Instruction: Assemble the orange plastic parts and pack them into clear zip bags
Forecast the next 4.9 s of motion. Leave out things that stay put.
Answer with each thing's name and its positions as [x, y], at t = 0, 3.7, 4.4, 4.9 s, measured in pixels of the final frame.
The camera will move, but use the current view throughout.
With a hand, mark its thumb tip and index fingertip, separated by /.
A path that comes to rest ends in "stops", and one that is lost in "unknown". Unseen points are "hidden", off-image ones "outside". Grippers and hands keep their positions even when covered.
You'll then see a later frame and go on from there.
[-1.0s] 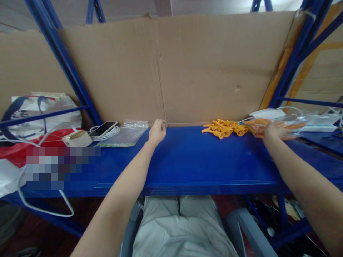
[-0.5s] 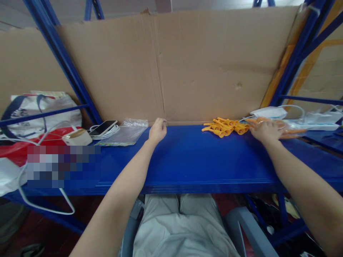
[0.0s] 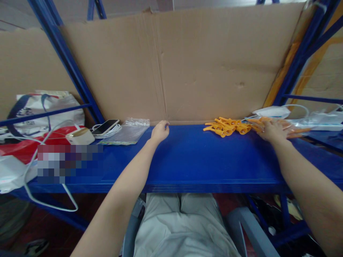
clear zip bag with printed strip: [129, 132] [173, 132] stops
left hand: [166, 127]/[170, 125] [168, 137]/[173, 138] stops
right hand: [255, 127]/[260, 120] [213, 130]/[213, 127] [211, 131]/[208, 128] [207, 133]/[205, 132]

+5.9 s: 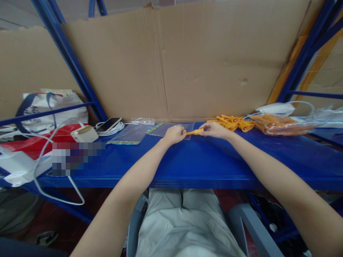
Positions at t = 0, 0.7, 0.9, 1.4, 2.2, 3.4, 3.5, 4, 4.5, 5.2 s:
clear zip bag with printed strip: [170, 130] [178, 131] [180, 130] [185, 130] [186, 133] [186, 133] [186, 133] [184, 131] stops
orange plastic spike part: [195, 132] [189, 132] [187, 132] [186, 132] [183, 135] [180, 137] [179, 137] [172, 135] stops
left hand: [183, 134]/[183, 135] [183, 123]/[184, 125] [162, 126]/[158, 120] [169, 132]/[172, 128] [177, 131]/[175, 127] [177, 130]/[180, 128] [178, 131]/[181, 129] [168, 132]/[173, 129] [169, 131]/[173, 129] [169, 128]/[171, 127]
right hand: [199, 134]/[198, 131] [192, 135]/[192, 132] [192, 135]/[192, 132] [192, 136]/[194, 132] [194, 138]/[191, 133] [193, 138]/[191, 135] [193, 137]/[191, 135] [221, 123]/[220, 122] [216, 127]/[222, 122] [217, 115]/[219, 113]

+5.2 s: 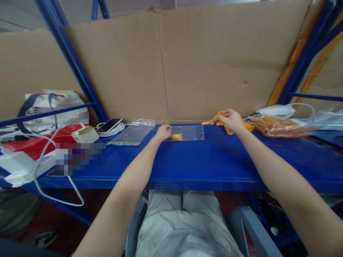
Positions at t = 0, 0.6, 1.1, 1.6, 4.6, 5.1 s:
clear zip bag with printed strip: [183, 133] [184, 133] [191, 135] [195, 137] hidden hidden
orange plastic spike part: [173, 136] [174, 137] [180, 139] [183, 140] hidden hidden
orange plastic spike part: [215, 119] [203, 129] [193, 133] [191, 132] hidden hidden
left hand: [169, 129]/[172, 128] [173, 129]/[173, 128] [179, 125]/[182, 127] [180, 122]/[184, 128] unknown
right hand: [217, 117]/[220, 114] [207, 130]/[208, 125] [199, 138]/[199, 136] [197, 137]/[195, 132] [216, 120]/[216, 120] [218, 128]/[220, 128]

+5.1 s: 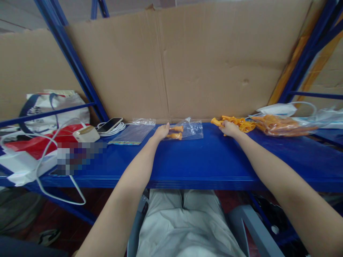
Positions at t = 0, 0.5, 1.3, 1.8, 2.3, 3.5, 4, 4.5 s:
clear zip bag with printed strip: hidden [182, 131] [188, 134] [189, 136] [189, 136] [189, 135] [187, 133] [184, 132]
orange plastic spike part: hidden [172, 136] [178, 139] [179, 141] hidden [183, 140] [181, 138] [177, 136]
orange plastic spike part: hidden [174, 130] [180, 131] [181, 133] hidden [184, 132] [181, 130] [177, 129]
orange plastic spike part: [220, 124] [212, 127] [199, 131] [198, 130] [192, 131] [190, 130] [187, 128] [183, 127]
right hand: [219, 127]/[221, 127] [215, 128]/[212, 127] [205, 131]/[203, 131] [204, 131]/[203, 131] [201, 132]/[196, 131] [198, 134]/[192, 129] [223, 126]/[225, 124] [220, 129]/[217, 130]

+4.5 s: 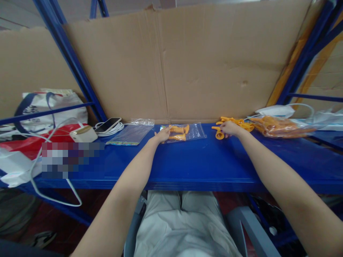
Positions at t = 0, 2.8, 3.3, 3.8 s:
orange plastic spike part: [220, 133] hidden [187, 132] [184, 131]
right hand: [219, 130]/[216, 131] [199, 135]/[197, 135] [197, 138]/[193, 137] [211, 127]/[205, 126]

